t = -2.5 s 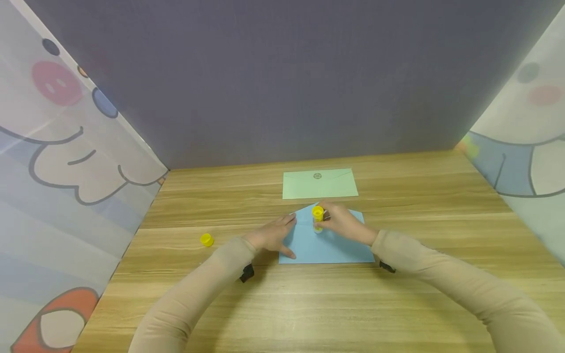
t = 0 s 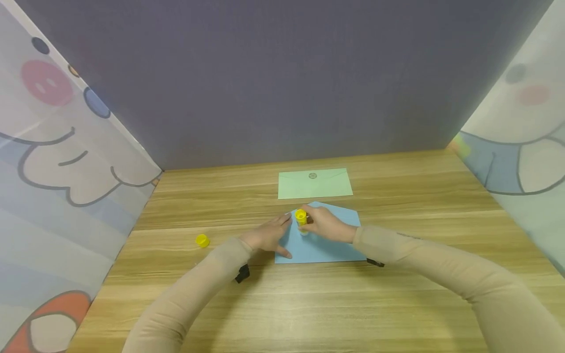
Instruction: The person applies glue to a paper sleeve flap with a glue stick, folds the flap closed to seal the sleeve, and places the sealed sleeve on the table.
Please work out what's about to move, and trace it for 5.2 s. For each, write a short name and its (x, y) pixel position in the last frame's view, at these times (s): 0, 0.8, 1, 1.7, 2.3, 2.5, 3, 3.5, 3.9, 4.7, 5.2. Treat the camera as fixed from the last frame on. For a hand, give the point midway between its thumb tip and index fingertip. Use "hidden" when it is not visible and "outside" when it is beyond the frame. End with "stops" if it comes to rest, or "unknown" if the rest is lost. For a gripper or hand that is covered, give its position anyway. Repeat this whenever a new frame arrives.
yellow and white glue stick: (302, 223) (332, 219) (331, 220) (301, 223) (327, 219) (335, 219) (338, 219) (345, 223) (346, 222) (357, 198) (376, 192)
right hand: (298, 226) (329, 220) (327, 222) (297, 227) (323, 219) (331, 221) (338, 224) (351, 226) (355, 219) (360, 202) (380, 191)

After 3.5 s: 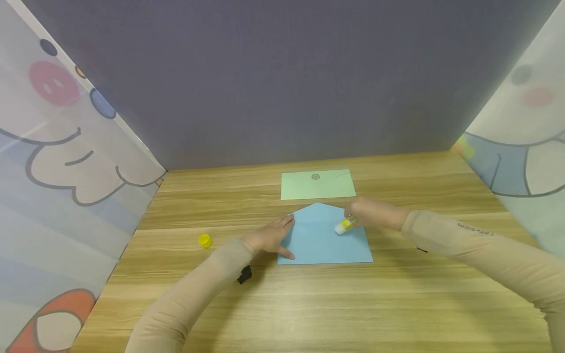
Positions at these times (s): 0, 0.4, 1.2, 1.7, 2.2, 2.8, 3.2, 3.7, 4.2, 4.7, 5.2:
yellow and white glue stick: (348, 224) (349, 223) (360, 199) (379, 193) (390, 192) stops
right hand: (353, 227) (357, 221) (363, 203) (383, 192) (396, 189) (399, 189) (398, 190) (400, 187) (407, 173) (366, 200) (353, 216)

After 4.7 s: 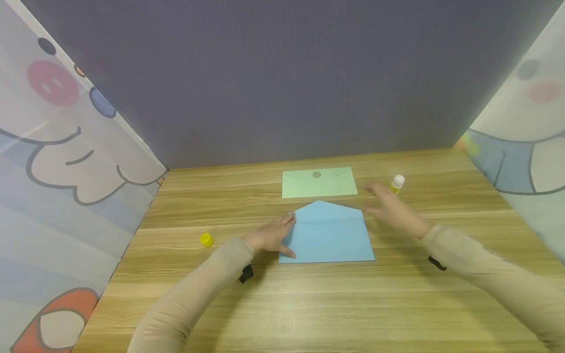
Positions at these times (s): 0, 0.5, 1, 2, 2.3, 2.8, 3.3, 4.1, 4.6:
right hand: (368, 198) (355, 215) (352, 217) (352, 221) (354, 225) (355, 230) (355, 235) (353, 237) (329, 239)

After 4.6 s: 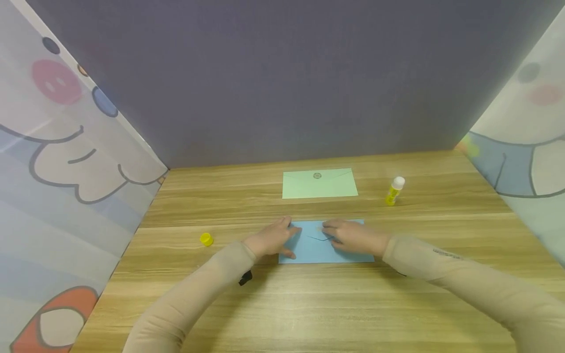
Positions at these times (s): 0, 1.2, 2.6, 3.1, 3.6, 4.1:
right hand: (329, 240) (334, 247) (343, 246) (327, 246) (316, 247) (335, 245)

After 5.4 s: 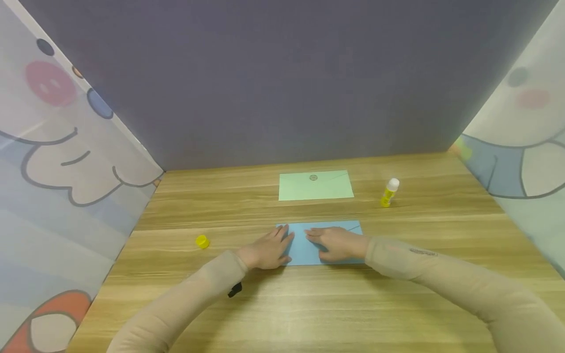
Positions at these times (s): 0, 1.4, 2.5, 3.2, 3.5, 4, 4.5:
left hand: (292, 250) (292, 249) (275, 235) (264, 236) (262, 237) (262, 239) (269, 236)
right hand: (313, 249) (331, 244) (407, 188) (400, 190) (395, 191) (394, 189) (387, 182)

